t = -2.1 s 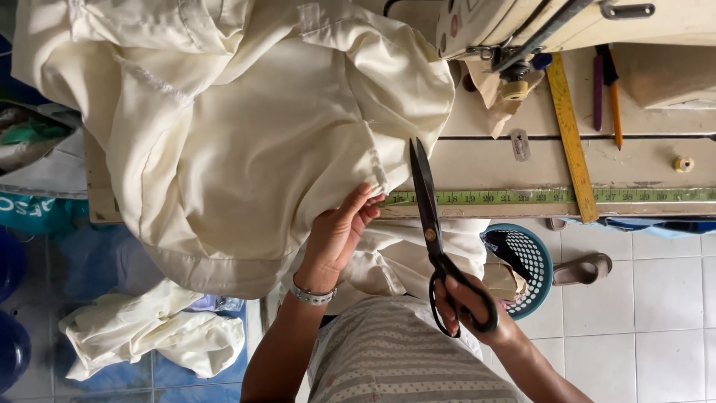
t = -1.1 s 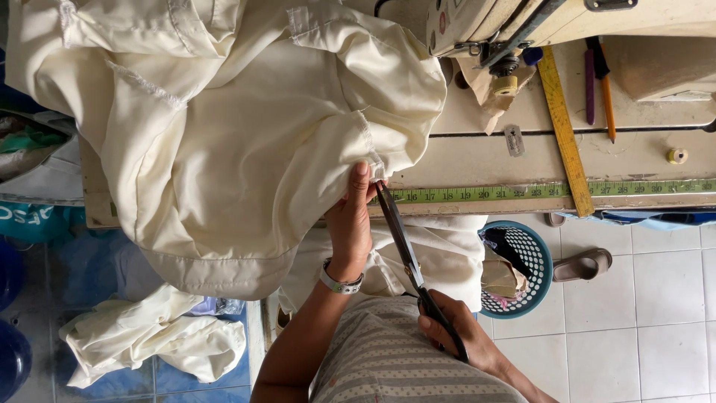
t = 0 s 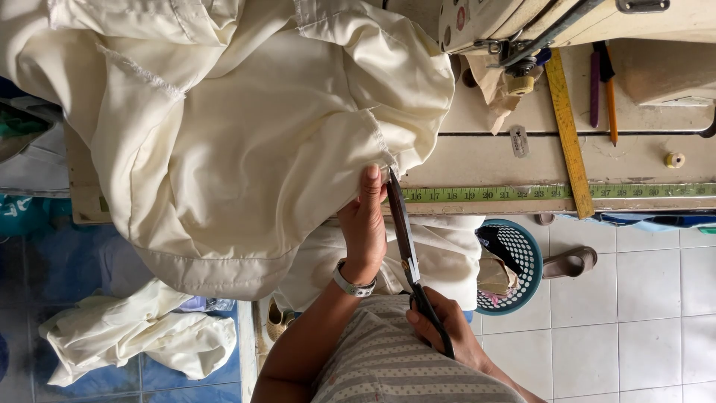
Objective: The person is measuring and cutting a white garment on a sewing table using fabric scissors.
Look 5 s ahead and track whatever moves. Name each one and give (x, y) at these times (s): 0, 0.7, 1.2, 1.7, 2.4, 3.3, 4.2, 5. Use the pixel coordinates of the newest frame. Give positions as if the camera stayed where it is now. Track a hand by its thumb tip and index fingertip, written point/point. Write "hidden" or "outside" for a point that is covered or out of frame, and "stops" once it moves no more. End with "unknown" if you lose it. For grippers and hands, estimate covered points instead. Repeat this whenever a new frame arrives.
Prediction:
black fabric scissors: (409, 266) (417, 270) (419, 272) (422, 272) (426, 271) (413, 268) stops
left hand: (375, 173)/(380, 169) (370, 185)/(377, 180) (365, 196)/(371, 185) (365, 194)/(364, 172) (371, 185)/(360, 167) (372, 187)/(370, 186) (373, 190)/(373, 187) (374, 195)/(376, 200)
right hand: (406, 311)/(419, 320) (415, 318)/(428, 323) (422, 323)/(437, 330) (426, 320)/(438, 327) (428, 321)/(440, 326) (411, 315)/(425, 319) (411, 310)/(423, 319) (415, 314)/(431, 324)

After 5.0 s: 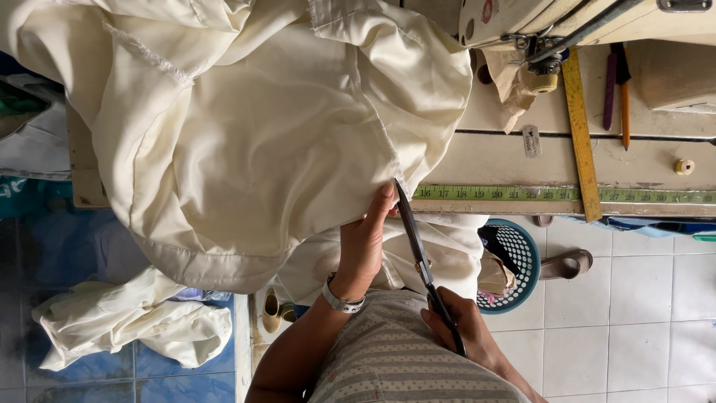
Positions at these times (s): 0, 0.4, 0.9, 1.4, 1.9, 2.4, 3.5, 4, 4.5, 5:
left hand: (389, 190)/(389, 195) (396, 206)/(398, 217) (387, 207)/(392, 218) (392, 207)/(394, 229) (390, 208)/(400, 218) (394, 211)/(406, 221) (392, 224)/(395, 246) (388, 229)/(391, 250) stops
right hand: (422, 312)/(437, 322) (422, 313)/(437, 318) (424, 314)/(439, 321) (422, 313)/(436, 318) (424, 318)/(436, 324) (425, 316)/(439, 323) (424, 318)/(438, 322) (432, 322)/(444, 326) (423, 315)/(438, 320) (421, 312)/(436, 321)

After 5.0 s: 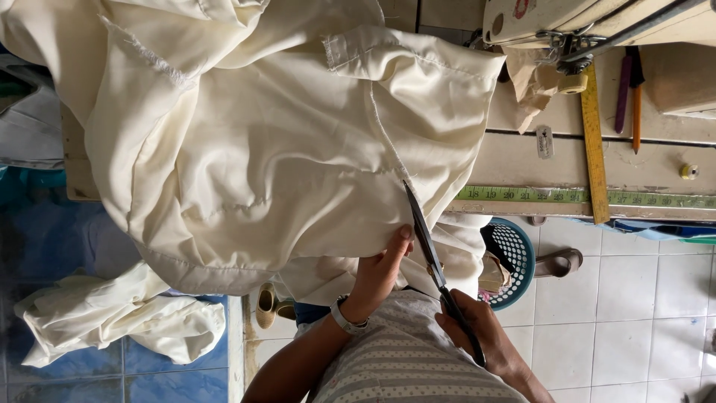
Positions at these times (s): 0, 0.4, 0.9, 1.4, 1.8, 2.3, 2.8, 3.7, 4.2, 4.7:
left hand: (408, 233)/(408, 255) (415, 272)/(415, 266) (398, 180)/(403, 147) (390, 219)/(391, 198) (374, 210)/(378, 207) (373, 211)/(374, 210) (373, 214)/(378, 212) (373, 216)/(378, 216) (378, 226)/(383, 226) (377, 228)/(387, 229)

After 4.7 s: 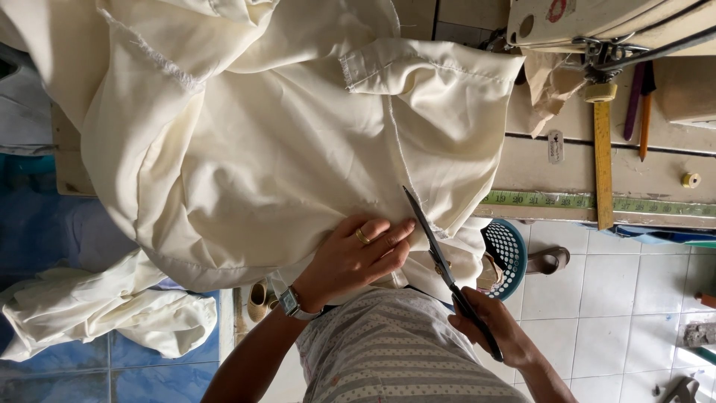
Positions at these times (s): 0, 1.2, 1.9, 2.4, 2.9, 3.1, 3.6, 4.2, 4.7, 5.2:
black fabric scissors: (443, 269) (433, 259) (427, 245) (424, 227) (425, 219) (422, 213) (420, 211) (416, 233) (414, 228) (413, 226)
white satin garment: (264, 148) (264, 149) (263, 149) (262, 143) (263, 142) (263, 142) (263, 143) (249, 124) (241, 124) (245, 130)
left hand: (393, 238)/(405, 240) (402, 247)/(406, 246) (406, 255)/(406, 252) (405, 257)/(408, 260) (407, 259)/(408, 263) (408, 262)/(410, 264) (410, 269)/(410, 264) (445, 90)/(514, 78) (373, 90)/(390, 76) (395, 43)/(387, 39)
right hand: (447, 318)/(462, 324) (433, 314)/(442, 319) (425, 301)/(433, 309) (421, 288)/(430, 299) (423, 280)/(420, 281) (424, 276)/(420, 278) (423, 273)/(419, 278) (418, 283)/(427, 295) (412, 281)/(419, 294) (413, 277)/(419, 292)

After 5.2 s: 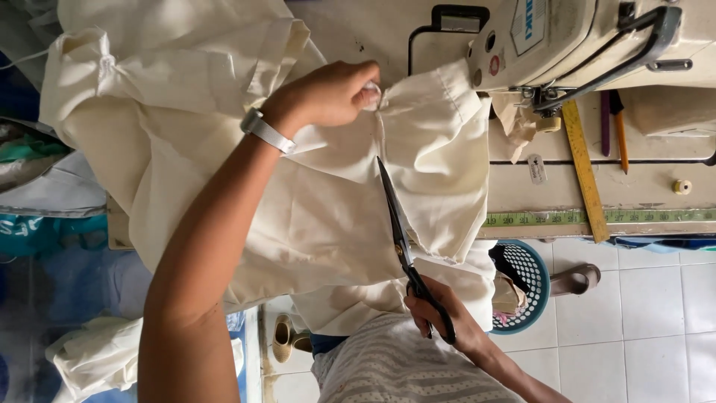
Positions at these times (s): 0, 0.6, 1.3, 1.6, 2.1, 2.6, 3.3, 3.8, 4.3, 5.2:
white satin garment: (252, 179) (218, 157) (202, 163) (201, 167) (199, 166) (198, 169) stops
left hand: (370, 97)/(363, 94) (381, 80)/(369, 81) (370, 83)/(360, 89) (367, 88)/(357, 95) (366, 95)/(356, 99) (360, 104)/(351, 108) (355, 113)/(347, 118) (354, 126)/(349, 130) stops
right hand: (405, 296)/(413, 309) (399, 287)/(406, 297) (394, 287)/(402, 299) (396, 291)/(405, 298) (395, 291)/(403, 298) (394, 293)/(405, 303) (394, 294)/(405, 301) (394, 288)/(406, 296) (393, 285)/(408, 294) (393, 283)/(405, 290)

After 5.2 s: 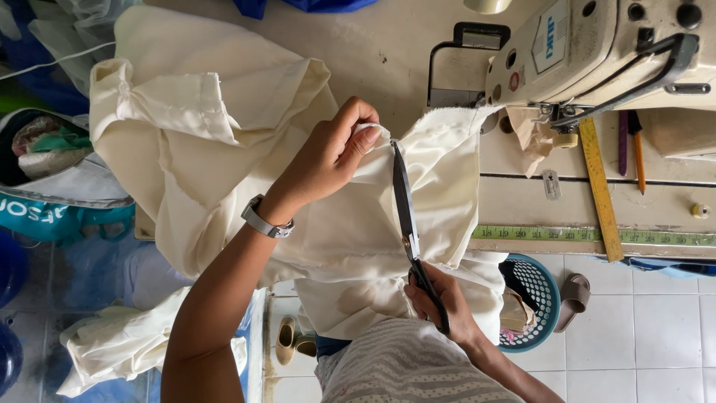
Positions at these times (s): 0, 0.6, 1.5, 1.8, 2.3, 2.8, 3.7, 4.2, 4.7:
black fabric scissors: (409, 243) (431, 254) (651, 174) (637, 160) (626, 165) stops
white satin garment: (233, 168) (238, 167) (270, 190) (264, 174) (236, 122) (177, 13) (177, 13) (181, 73) outside
small white fabric piece: hidden (440, 195) (440, 195) (440, 195) (440, 195) (435, 190) (476, 209) (463, 217) (461, 208)
left hand: (377, 130)/(371, 137) (369, 117)/(365, 117) (353, 209)/(358, 196) (274, 222)/(187, 195) unknown
right hand: (406, 287)/(416, 295) (434, 304)/(440, 309) (626, 201)/(667, 202) (624, 219)/(651, 203) (591, 260)/(605, 238) (431, 280)/(434, 244) (477, 267)/(502, 222) (494, 227)/(491, 234) (492, 214)/(488, 217)

